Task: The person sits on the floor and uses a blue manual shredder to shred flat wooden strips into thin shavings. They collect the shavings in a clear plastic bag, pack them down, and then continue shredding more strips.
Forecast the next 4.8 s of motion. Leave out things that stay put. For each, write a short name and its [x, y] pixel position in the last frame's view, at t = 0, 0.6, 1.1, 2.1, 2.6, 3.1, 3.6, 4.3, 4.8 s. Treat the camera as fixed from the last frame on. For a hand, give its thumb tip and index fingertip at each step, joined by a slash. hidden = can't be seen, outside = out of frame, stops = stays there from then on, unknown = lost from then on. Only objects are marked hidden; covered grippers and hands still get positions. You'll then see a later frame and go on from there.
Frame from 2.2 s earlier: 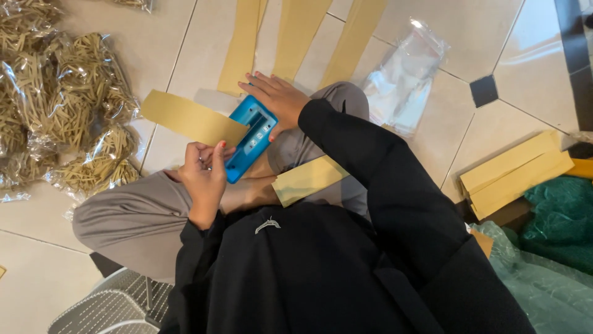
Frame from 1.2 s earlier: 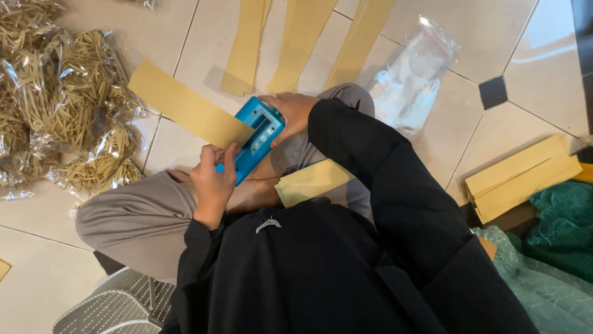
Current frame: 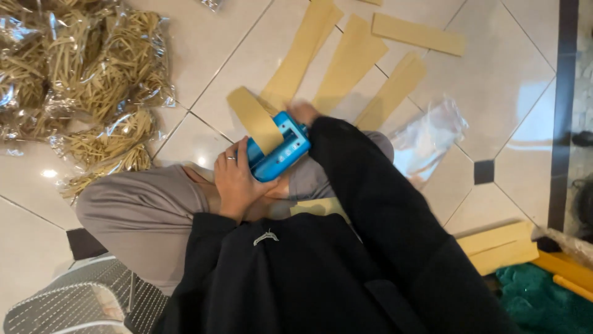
blue hand-crank shredder: [277, 148] [277, 143] [277, 143] [280, 145] [278, 143] [277, 142] [279, 143] [272, 149] [259, 154]
flat tan strip: [255, 118] [254, 112] [251, 105] [291, 133] [290, 135] [288, 131] [292, 132] hidden hidden
stack of flat tan strips: [318, 208] [318, 208] [318, 208] [318, 208] [318, 208] [318, 208] [318, 208] [318, 208] [344, 217]
left hand: [284, 177]/[246, 138] [283, 174]/[242, 138] [280, 174]/[240, 140] [283, 176]/[243, 141] [282, 175]/[241, 140] [283, 174]/[241, 139] [283, 177]/[243, 141] [267, 188]/[248, 139] [308, 219]/[311, 205]
right hand: [289, 113]/[288, 113] [283, 99]/[294, 111] [276, 86]/[296, 104] [321, 138]/[340, 149] [277, 83]/[293, 103] [316, 114]/[320, 112] [333, 143]/[330, 132] [325, 135]/[326, 135] [395, 192]/[390, 189]

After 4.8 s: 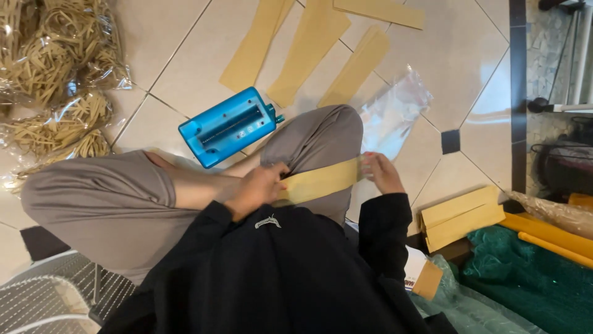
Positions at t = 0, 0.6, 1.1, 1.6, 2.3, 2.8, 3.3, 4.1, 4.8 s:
blue hand-crank shredder: [228, 127] [228, 127] [228, 127] [228, 127] [228, 127] [238, 126] [239, 123] [242, 123] [245, 126]
flat tan strip: hidden hidden hidden hidden [314, 172] [161, 69] [196, 71] [221, 58] [241, 82]
stack of flat tan strips: [320, 182] [316, 185] [312, 176] [312, 174] [285, 176] stops
left hand: [285, 189]/[287, 175] [281, 200]/[278, 178] [266, 195]/[268, 185] [263, 186]/[265, 180] [272, 197]/[276, 182] [217, 131]/[212, 127] [248, 140]/[224, 143] [243, 155]/[212, 106] [247, 151]/[210, 106]
right hand: [369, 156]/[365, 155] [352, 151]/[354, 142] [348, 155]/[354, 139] [361, 157]/[364, 143] [329, 192]/[326, 186] [266, 134]/[277, 103] [265, 136]/[279, 110] [258, 67]/[264, 72] [258, 64]/[267, 75]

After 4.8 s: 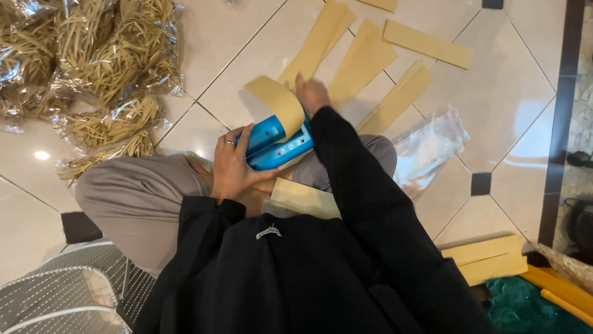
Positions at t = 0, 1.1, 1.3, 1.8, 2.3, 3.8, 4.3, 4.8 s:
blue hand-crank shredder: [277, 141] [275, 141] [278, 141] [277, 141] [278, 141] [281, 138] [279, 147] [270, 150]
flat tan strip: [281, 100] [301, 142] [297, 140] [290, 138] hidden hidden hidden hidden
stack of flat tan strips: [309, 199] [309, 199] [309, 199] [309, 199] [309, 199] [309, 199] [309, 199] [341, 215]
left hand: [279, 172]/[251, 124] [279, 175]/[252, 125] [278, 174]/[251, 126] [278, 175]/[252, 127] [277, 176]/[251, 126] [280, 174]/[257, 126] [272, 181]/[260, 129] [311, 209]/[318, 185]
right hand: [297, 83]/[304, 92] [310, 94]/[325, 109] [298, 103]/[308, 109] [297, 80]/[312, 101] [322, 124]/[330, 128] [310, 128]/[321, 130] [309, 92]/[314, 107] [381, 174]/[377, 173]

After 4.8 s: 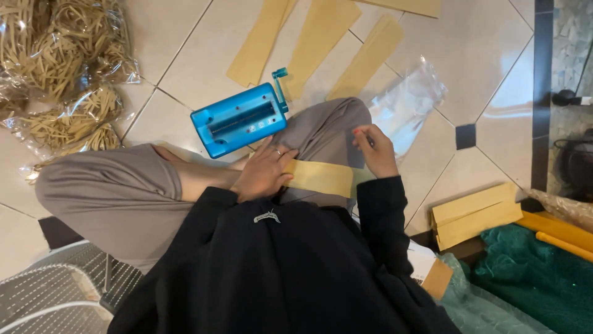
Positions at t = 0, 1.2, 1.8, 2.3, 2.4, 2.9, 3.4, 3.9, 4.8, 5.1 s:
blue hand-crank shredder: [239, 121] [239, 121] [243, 121] [247, 118] [247, 118] [250, 114] [248, 111] [254, 116] [253, 115] [252, 111]
pair of flat tan strips: hidden [304, 164] [193, 57] [214, 71] [219, 59] [209, 63] [224, 73] [227, 79] [221, 78] [214, 75]
stack of flat tan strips: [320, 177] [301, 177] [250, 125] stops
left hand: [292, 177]/[295, 152] [270, 172]/[270, 173] [218, 108]/[209, 115] [233, 119]/[228, 129] [238, 121]/[232, 127] [253, 136]/[218, 100] stops
right hand: [358, 131]/[354, 131] [348, 135]/[343, 136] [273, 126]/[281, 66] [265, 138]/[271, 78] [265, 136]/[272, 81] [271, 124]/[284, 105] [288, 87]/[299, 101] [277, 87]/[285, 89] [283, 99]/[288, 100] [296, 113]/[311, 128]

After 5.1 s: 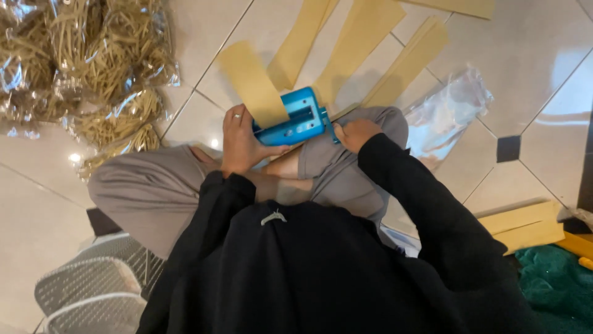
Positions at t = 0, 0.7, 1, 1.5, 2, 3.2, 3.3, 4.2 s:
blue hand-crank shredder: [287, 119] [278, 112] [277, 115] [277, 112] [276, 111] [271, 110] [271, 110] [274, 117]
pair of flat tan strips: [253, 83] [245, 101] [244, 115] [251, 123] [255, 131] [253, 129] [252, 129] hidden
left hand: [287, 150]/[253, 108] [274, 144]/[249, 110] [277, 147]/[253, 105] [276, 149]/[255, 94] [277, 147]/[249, 97] [266, 148]/[244, 100] [266, 149]/[244, 100] [265, 154]/[250, 102]
right hand: [332, 123]/[345, 137] [311, 92]/[320, 102] [323, 95]/[337, 109] [315, 107]/[321, 104] [306, 62]/[308, 66] [284, 27]/[296, 54] [283, 32]/[292, 59] [307, 76]/[311, 94]

